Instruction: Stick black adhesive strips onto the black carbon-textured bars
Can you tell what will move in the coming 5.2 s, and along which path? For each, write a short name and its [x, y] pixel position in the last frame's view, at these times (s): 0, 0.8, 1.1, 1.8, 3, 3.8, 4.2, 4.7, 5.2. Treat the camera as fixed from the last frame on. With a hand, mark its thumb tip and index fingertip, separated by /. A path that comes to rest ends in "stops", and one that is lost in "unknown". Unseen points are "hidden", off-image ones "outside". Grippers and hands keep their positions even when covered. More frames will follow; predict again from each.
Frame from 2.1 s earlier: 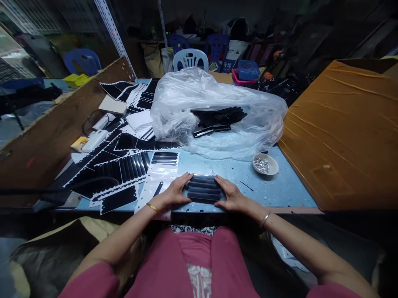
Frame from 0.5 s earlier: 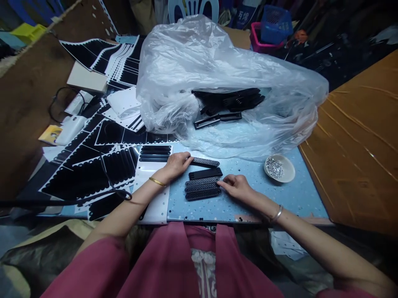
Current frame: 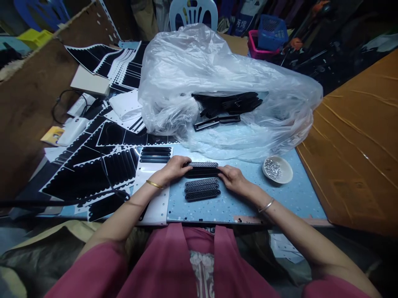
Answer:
black carbon-textured bar: [202, 188] [202, 182] [203, 180] [204, 190] stops
white backing sheet with black strips: [153, 182] [153, 182] [153, 182] [153, 182] [153, 182] [153, 182] [159, 186] [169, 193] [168, 205]
black adhesive strip: [147, 206] [147, 206] [147, 206] [147, 206] [147, 206] [147, 206] [147, 206] [161, 216] [154, 215]
left hand: [192, 168]/[191, 167] [190, 191]/[191, 182] [190, 181]/[183, 166] [189, 175]/[192, 168] [193, 197]/[195, 192] [153, 239]/[157, 235] [134, 232]/[136, 231] [148, 242]/[155, 233] [151, 241]/[157, 231]
right hand: [219, 174]/[214, 170] [213, 192]/[215, 176] [219, 179]/[222, 172] [217, 172]/[216, 171] [204, 193]/[203, 197] [213, 254]/[226, 269] [144, 233]/[141, 227] [164, 221]/[168, 222] [156, 236]/[160, 231]

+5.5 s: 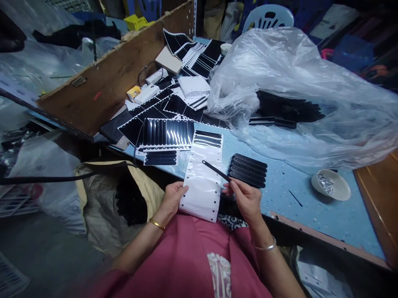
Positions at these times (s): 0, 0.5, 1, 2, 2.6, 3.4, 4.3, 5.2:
black carbon-textured bar: [246, 180] [246, 180] [246, 180] [246, 180] [240, 188] stops
white backing sheet with black strips: [205, 174] [203, 171] [198, 153] stops
black adhesive strip: [217, 171] [226, 196] [247, 196] [249, 180] [242, 184] stops
left hand: [190, 187]/[189, 187] [229, 192]/[220, 196] [254, 195]/[245, 196] [232, 177]/[236, 174] [231, 183]/[233, 178] [232, 182]/[233, 177] [234, 176]/[233, 177] [235, 176]/[234, 177]
right hand: [230, 182]/[226, 179] [247, 214]/[241, 203] [255, 203]/[251, 198] [268, 189]/[264, 185] [256, 191]/[251, 185] stops

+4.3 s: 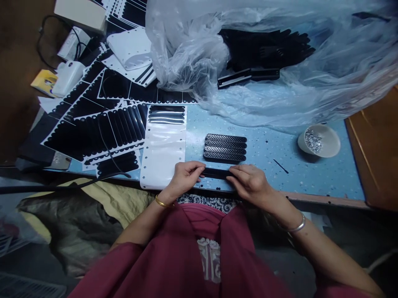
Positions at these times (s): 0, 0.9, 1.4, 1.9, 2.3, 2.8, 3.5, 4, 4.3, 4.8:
black carbon-textured bar: [216, 175] [217, 176] [218, 176] [222, 177] [221, 178] [224, 178] [225, 178] [224, 179] stops
white backing sheet with black strips: [164, 146] [164, 146] [164, 146] [164, 146] [164, 146] [164, 146] [164, 146] [164, 146] [164, 146] [169, 158]
black adhesive strip: [216, 172] [218, 174] [219, 173] [223, 175] [222, 176] [225, 176] [226, 175] [224, 176] stops
left hand: [206, 168]/[207, 168] [207, 168]/[207, 167] [208, 168]/[207, 168] [207, 170]/[206, 170] [208, 171]/[206, 170] [209, 174]/[206, 171] [209, 174]/[206, 172] [208, 175]/[205, 168] [187, 166]/[186, 158] [149, 197]/[155, 191]
right hand: [231, 177]/[225, 172] [231, 179]/[226, 174] [234, 177]/[228, 173] [253, 171]/[248, 164] [233, 179]/[239, 170] [241, 170]/[239, 178] [247, 169]/[244, 176] [250, 165]/[242, 170] [257, 181]/[248, 181] [167, 190]/[164, 178]

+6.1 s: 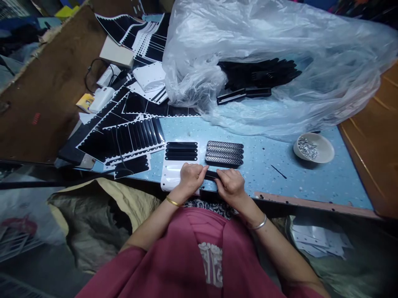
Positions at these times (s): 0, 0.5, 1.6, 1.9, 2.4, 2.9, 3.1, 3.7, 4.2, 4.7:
white backing sheet with black strips: [180, 165] [174, 171] [176, 197] [180, 200] [170, 150] [172, 155] [169, 146] stops
black adhesive strip: [181, 157] [181, 157] [168, 184] [171, 179] [251, 148] [241, 175] [218, 172] [223, 164] [243, 157] [228, 163]
black adhesive strip: [182, 153] [182, 153] hidden hidden [167, 121] [157, 119] stops
left hand: [206, 166]/[200, 178] [180, 165]/[185, 178] [160, 195]/[163, 195] [161, 193]/[167, 189] [144, 141]/[143, 132] [153, 134]/[145, 125] [208, 168]/[205, 168] [214, 161]/[209, 167] [205, 160]/[206, 156] [205, 164]/[208, 157]
right hand: [216, 177]/[215, 172] [206, 188]/[200, 180] [166, 191]/[162, 186] [170, 186]/[164, 184] [244, 143]/[240, 139] [230, 175]/[231, 173] [223, 176]/[219, 171] [234, 168]/[229, 164] [248, 162]/[244, 160] [240, 170]/[235, 166]

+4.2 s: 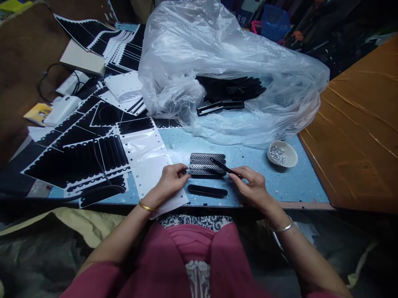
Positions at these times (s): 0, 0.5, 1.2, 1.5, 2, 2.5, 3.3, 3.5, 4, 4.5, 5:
black carbon-textured bar: [206, 173] [205, 178] [205, 181] [205, 180] [204, 179] [204, 179] [206, 179] [206, 179] [208, 179] [205, 180] [205, 184]
black adhesive strip: [226, 169] [212, 176] [203, 177] [203, 177] [203, 176] [204, 177] [206, 176] [206, 176] [208, 176] [205, 177] [205, 182]
left hand: [189, 175]/[190, 171] [190, 180]/[193, 171] [192, 180]/[194, 174] [191, 179]/[194, 174] [190, 177]/[193, 174] [193, 171]/[193, 174] [194, 173]/[193, 176] [194, 173]/[193, 175] [194, 174]/[192, 175] [196, 176]/[193, 178] [152, 161]/[146, 140]
right hand: [231, 174]/[227, 172] [224, 183]/[220, 179] [215, 183]/[211, 178] [215, 182]/[211, 178] [214, 182]/[211, 178] [214, 181]/[211, 178] [215, 181]/[211, 177] [215, 181]/[212, 178] [232, 177]/[228, 175] [221, 175]/[220, 180] [224, 175]/[221, 171]

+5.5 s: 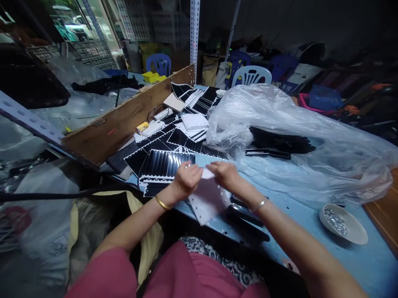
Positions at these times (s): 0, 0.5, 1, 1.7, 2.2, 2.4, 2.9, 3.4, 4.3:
white backing sheet with black strips: [206, 193] [198, 179] [199, 190] [194, 196] [200, 192] [201, 192] [194, 183] stops
black adhesive strip: [199, 166] [202, 185] [197, 187] [198, 182] [202, 180] [203, 178] [266, 184] [256, 204] [282, 208]
left hand: [198, 175]/[205, 171] [193, 199]/[203, 196] [189, 196]/[192, 189] [195, 182]/[193, 184] [198, 180]/[198, 179] [200, 181]/[199, 179] [189, 176]/[190, 170] [250, 205]/[243, 209] [240, 198]/[236, 199]
right hand: [216, 170]/[207, 164] [224, 199]/[214, 192] [199, 194]/[201, 181] [199, 185]/[197, 179] [200, 181]/[198, 178] [200, 180]/[199, 184] [264, 179]/[264, 179] [254, 218]/[253, 205] [285, 216]/[282, 214]

